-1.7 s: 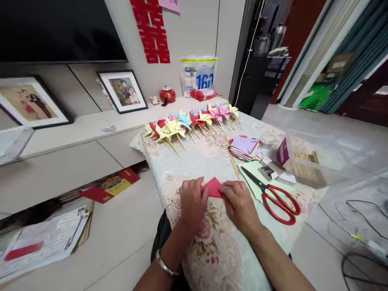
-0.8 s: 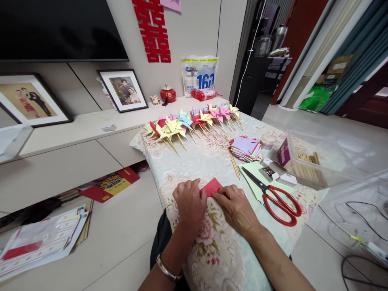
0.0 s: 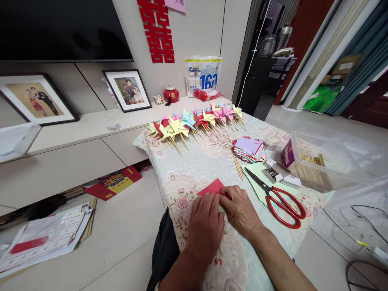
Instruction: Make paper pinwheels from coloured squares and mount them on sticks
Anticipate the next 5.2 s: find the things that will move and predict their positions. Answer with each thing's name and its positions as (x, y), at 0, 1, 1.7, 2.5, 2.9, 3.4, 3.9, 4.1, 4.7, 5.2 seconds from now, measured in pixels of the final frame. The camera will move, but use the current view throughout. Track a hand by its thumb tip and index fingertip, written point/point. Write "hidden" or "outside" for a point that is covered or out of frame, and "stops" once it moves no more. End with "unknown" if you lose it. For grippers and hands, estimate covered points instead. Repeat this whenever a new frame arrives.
red paper square: (214, 188) (216, 188) (216, 189) (216, 190) (216, 189) (217, 190) (218, 189) (218, 188) (225, 197) (223, 203)
left hand: (217, 210)/(220, 196) (219, 214)/(218, 198) (218, 215)/(218, 198) (217, 215)/(213, 198) (216, 215)/(217, 197) (216, 215)/(215, 197) (219, 214)/(222, 201) (220, 215)/(223, 199) (213, 224)/(227, 209) (213, 214)/(219, 204)
right hand: (223, 201)/(216, 199) (225, 203)/(217, 197) (230, 202)/(222, 200) (237, 204)/(228, 200) (235, 205)/(226, 191) (240, 203)/(231, 198) (241, 198)/(234, 194) (242, 197)/(235, 192) (240, 202)/(233, 187) (234, 210)/(226, 209)

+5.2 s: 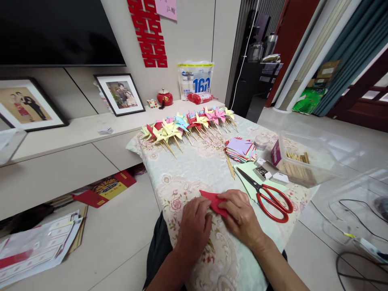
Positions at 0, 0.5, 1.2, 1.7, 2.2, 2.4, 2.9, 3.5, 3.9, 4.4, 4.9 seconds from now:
red paper square: (215, 202) (213, 205) (212, 205) (210, 205) (209, 205) (208, 205) (208, 203) (209, 205) (209, 205) (205, 202) (209, 166)
left hand: (206, 213)/(212, 204) (206, 212)/(212, 214) (205, 209)/(206, 201) (203, 208)/(203, 195) (203, 216)/(209, 211) (205, 222)/(209, 211) (206, 227)/(209, 214) (209, 232)/(211, 218) (207, 232)/(211, 219) (201, 228)/(205, 210) (207, 169)/(204, 166)
right hand: (226, 208)/(218, 208) (223, 208)/(215, 197) (222, 204)/(215, 194) (220, 204)/(210, 198) (219, 205)/(209, 201) (219, 205)/(209, 201) (218, 220)/(207, 215) (222, 226)/(209, 219) (225, 219)/(215, 212) (218, 215)/(207, 204) (214, 169)/(210, 163)

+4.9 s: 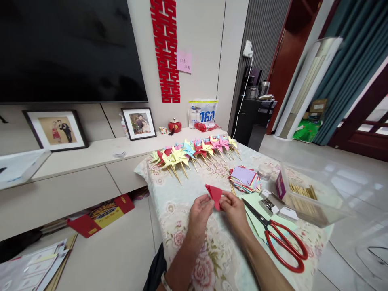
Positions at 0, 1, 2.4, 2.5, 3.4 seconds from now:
red paper square: (215, 195) (217, 204) (217, 206) (216, 209) (211, 210)
left hand: (213, 198)/(209, 195) (213, 195)/(214, 199) (218, 203)/(218, 196) (218, 204)/(219, 196) (216, 208)/(214, 210)
right hand: (220, 198)/(216, 192) (221, 198)/(222, 205) (222, 204)/(220, 192) (221, 204)/(218, 199) (265, 229)/(259, 226)

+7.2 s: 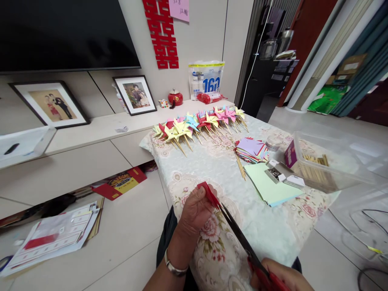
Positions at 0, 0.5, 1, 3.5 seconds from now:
red paper square: (209, 194) (214, 197) (218, 195) (217, 191)
left hand: (206, 188)/(205, 194) (213, 193)/(214, 199) (216, 190)/(216, 195) (216, 188)/(213, 185)

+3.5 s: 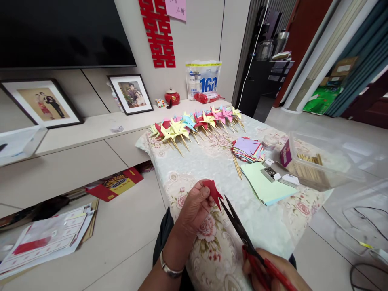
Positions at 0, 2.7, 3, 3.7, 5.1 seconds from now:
red paper square: (213, 191) (212, 189) (210, 187) (215, 187) (214, 172)
red-handled scissors: hidden hidden (256, 233) (267, 189) (266, 184)
left hand: (212, 188)/(209, 185) (211, 187)/(207, 185) (208, 185)/(204, 184) (212, 185)/(206, 185) (215, 172)/(214, 166)

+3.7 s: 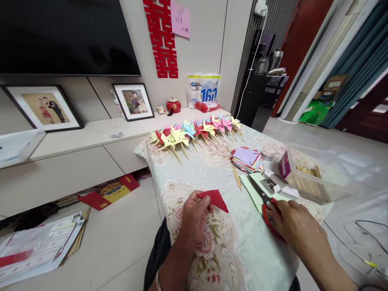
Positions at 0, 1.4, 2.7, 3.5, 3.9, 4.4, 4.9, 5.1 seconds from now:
red paper square: (215, 199) (213, 182) (209, 184) (208, 183) (211, 180) (212, 180) (215, 184) (216, 185)
left hand: (211, 197)/(205, 196) (215, 182)/(213, 175) (209, 183)/(207, 182) (207, 179)/(204, 179) (208, 181)/(205, 179) stops
right hand: (272, 208)/(278, 214) (215, 172)/(213, 177) (216, 180)/(217, 169) (212, 180)/(212, 170) (216, 175)/(215, 169) (215, 179)/(213, 171) (216, 178)/(213, 173) (215, 184)/(212, 173)

